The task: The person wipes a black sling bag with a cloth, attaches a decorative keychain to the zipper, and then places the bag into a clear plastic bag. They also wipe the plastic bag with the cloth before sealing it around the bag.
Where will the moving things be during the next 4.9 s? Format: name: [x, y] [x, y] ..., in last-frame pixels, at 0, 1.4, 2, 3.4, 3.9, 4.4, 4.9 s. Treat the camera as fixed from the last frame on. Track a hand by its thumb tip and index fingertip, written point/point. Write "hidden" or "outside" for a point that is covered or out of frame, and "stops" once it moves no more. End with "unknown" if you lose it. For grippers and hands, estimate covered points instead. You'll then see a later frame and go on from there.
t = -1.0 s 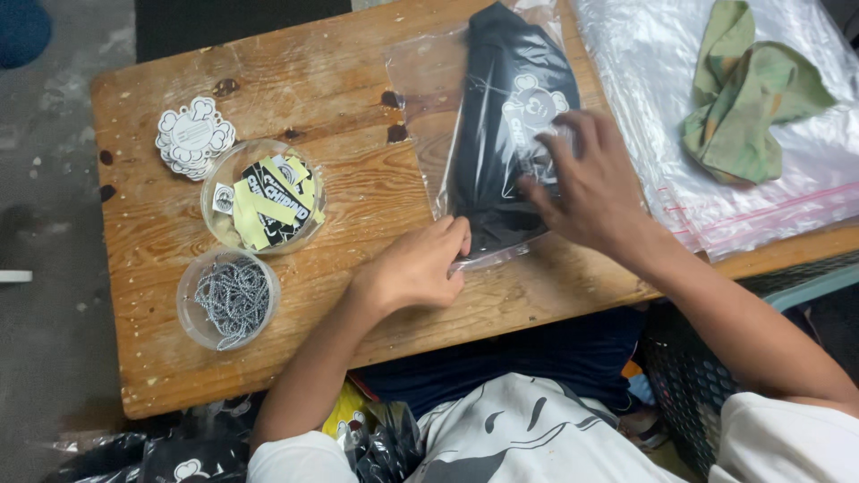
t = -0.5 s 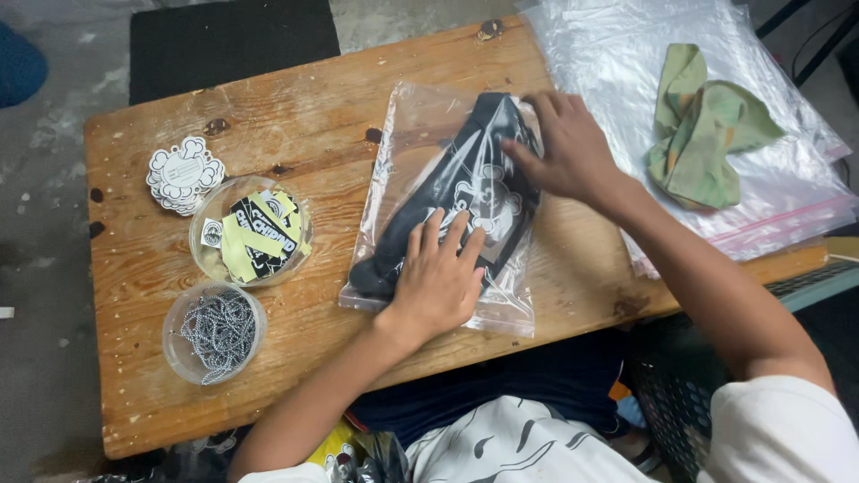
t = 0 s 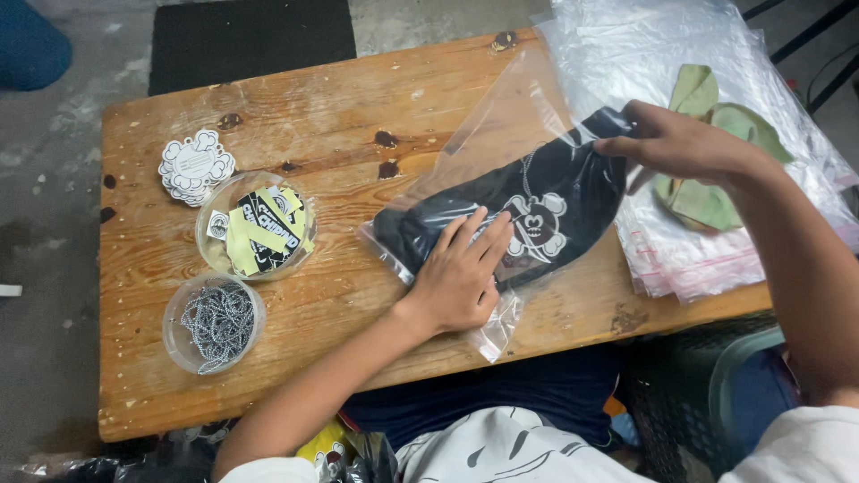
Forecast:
black sling bag in clear plastic bag: [517, 208] [491, 246] [504, 230] [503, 245] [515, 252] [515, 247] [520, 251]
left hand: [490, 281]/[513, 229] [537, 244]/[542, 167] [524, 225]/[514, 166] [515, 234]/[507, 186] [525, 251]/[510, 205] [548, 291]/[533, 265] [549, 288]/[537, 273]
right hand: [604, 147]/[610, 148] [480, 283]/[484, 206] [494, 287]/[515, 171] [492, 287]/[511, 188] [479, 176]/[517, 175] [428, 205]/[432, 198] [425, 215]/[424, 213]

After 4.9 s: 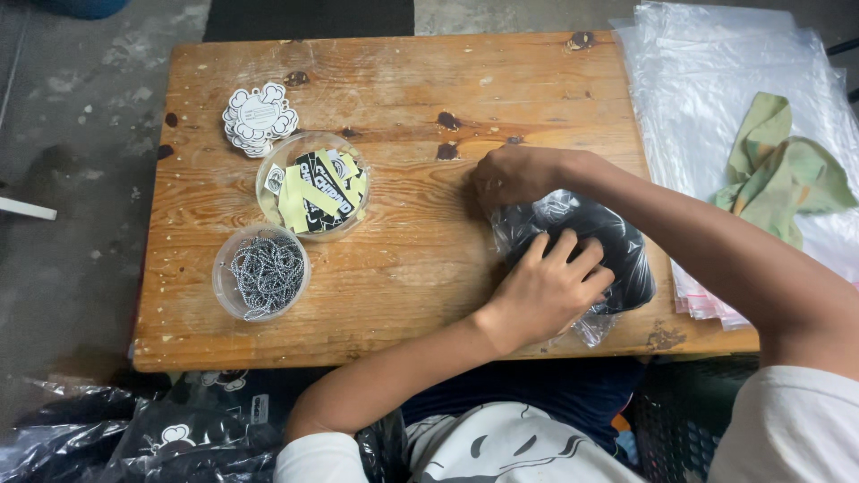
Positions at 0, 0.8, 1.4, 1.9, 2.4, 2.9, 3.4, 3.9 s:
black sling bag in clear plastic bag: [574, 252] [559, 257] [567, 262] [573, 266] [583, 273] [616, 269] [641, 275] [622, 281]
left hand: [599, 293]/[591, 276] [574, 305]/[601, 278] [587, 311]/[615, 285] [593, 310]/[618, 286] [518, 198]/[511, 197] [500, 202]/[499, 207] [505, 184]/[507, 188] [491, 179]/[482, 190]
right hand: [482, 202]/[478, 200] [489, 188]/[492, 192] [504, 192]/[499, 198] [508, 194]/[509, 198] [548, 150]/[521, 151] [602, 108]/[586, 127] [763, 153]/[705, 200] [770, 162]/[724, 197]

